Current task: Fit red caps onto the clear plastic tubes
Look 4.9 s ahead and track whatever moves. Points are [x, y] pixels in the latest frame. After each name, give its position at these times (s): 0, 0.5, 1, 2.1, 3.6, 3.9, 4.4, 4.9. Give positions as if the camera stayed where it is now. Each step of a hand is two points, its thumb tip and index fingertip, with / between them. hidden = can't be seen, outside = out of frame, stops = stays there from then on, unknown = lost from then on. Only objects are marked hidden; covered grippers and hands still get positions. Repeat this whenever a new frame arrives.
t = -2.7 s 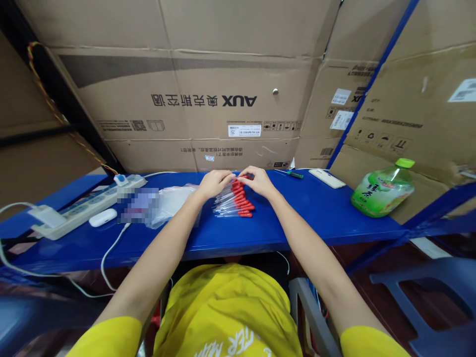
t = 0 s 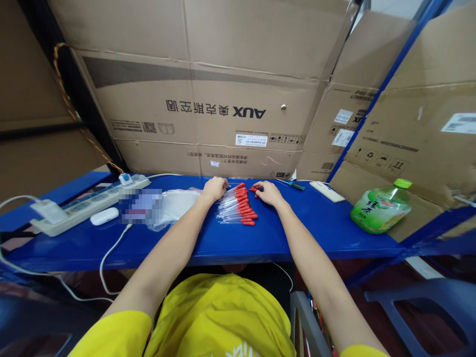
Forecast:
clear plastic tube: [232, 183] [233, 183] [235, 177] [238, 176] [238, 182] stops
red cap: [254, 188] [256, 186] [259, 179] [249, 178] [246, 182] stops
left hand: [223, 188]/[229, 185] [226, 189]/[227, 187] [227, 180]/[230, 179] [241, 178]/[242, 181] [241, 185]/[243, 185] stops
right hand: [256, 192]/[253, 187] [258, 188]/[257, 188] [259, 183]/[256, 179] [249, 181]/[248, 179] [245, 185]/[246, 183] stops

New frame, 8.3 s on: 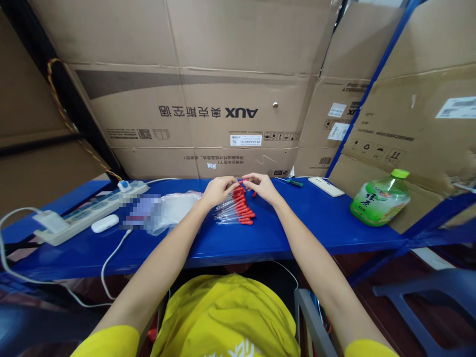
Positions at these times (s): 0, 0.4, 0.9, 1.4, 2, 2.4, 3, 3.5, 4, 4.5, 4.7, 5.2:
clear plastic tube: [234, 180] [233, 183] [228, 190] [228, 191] hidden hidden hidden hidden hidden hidden hidden hidden
red cap: hidden hidden hidden [251, 188] [252, 187] [251, 188] [253, 176] [252, 187] [250, 189] [246, 179] stops
left hand: [240, 185]/[237, 187] [231, 180]/[232, 184] [225, 190]/[226, 191] [224, 192]/[225, 190] [230, 184]/[233, 184] [236, 182]/[237, 186] [235, 179]/[236, 183] [237, 181]/[238, 184] [240, 184]/[240, 186] stops
right hand: [243, 183]/[242, 180] [244, 183]/[243, 181] [244, 184]/[242, 186] [255, 188]/[252, 188] [252, 191]/[253, 189] [255, 189]/[254, 190] [253, 180]/[257, 180] [250, 187]/[250, 190] [260, 169]/[259, 186] [245, 179]/[246, 179] [243, 181]/[244, 180] [242, 182]/[244, 181]

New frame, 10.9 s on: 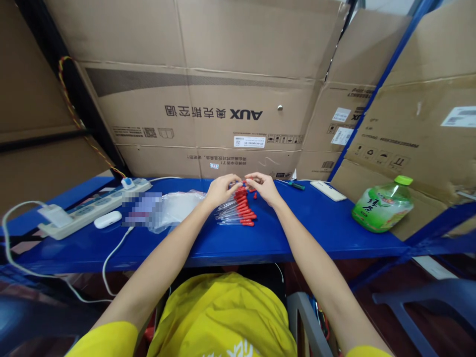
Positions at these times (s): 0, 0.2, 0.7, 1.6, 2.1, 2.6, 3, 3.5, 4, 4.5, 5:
clear plastic tube: [239, 180] [238, 182] [238, 183] [237, 184] [239, 181] [238, 183] [237, 183] [238, 182] [234, 174] [223, 177] [223, 181]
red cap: [245, 179] [244, 182] [243, 184] [243, 186] [245, 181] [244, 183] [243, 184] [245, 182] [246, 179] [233, 181] [231, 185]
left hand: [242, 183]/[241, 184] [241, 184]/[240, 187] [240, 185]/[240, 190] [241, 186]/[240, 192] [242, 184]/[241, 184] [240, 185]/[239, 190] [240, 185]/[238, 192] [242, 184]/[240, 191] [227, 163]/[229, 171] [204, 156]/[211, 174] [206, 158]/[210, 176]
right hand: [246, 180]/[245, 179] [245, 181]/[245, 181] [246, 185]/[246, 183] [245, 185]/[245, 184] [246, 182]/[245, 180] [246, 184]/[247, 183] [245, 184]/[246, 184] [246, 183]/[247, 182] [244, 182]/[248, 178] [233, 184]/[235, 190] [230, 186]/[234, 194]

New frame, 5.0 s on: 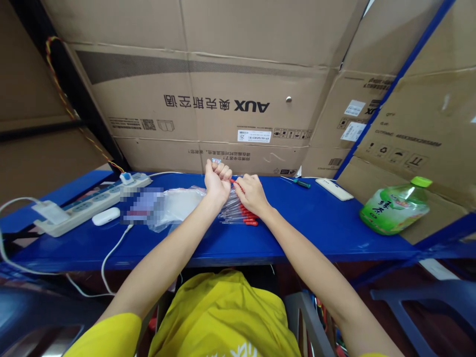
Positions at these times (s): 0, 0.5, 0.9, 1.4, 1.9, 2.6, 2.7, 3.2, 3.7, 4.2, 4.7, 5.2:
left hand: [209, 153]/[213, 172] [213, 154]/[216, 171] [212, 155]/[215, 172] [214, 157]/[216, 173] [213, 158]/[211, 174] [217, 159]/[215, 176] [217, 160]/[216, 176] [221, 162]/[219, 178] [216, 159]/[216, 175] [205, 159]/[208, 176] [213, 160]/[210, 176] [215, 162]/[211, 176]

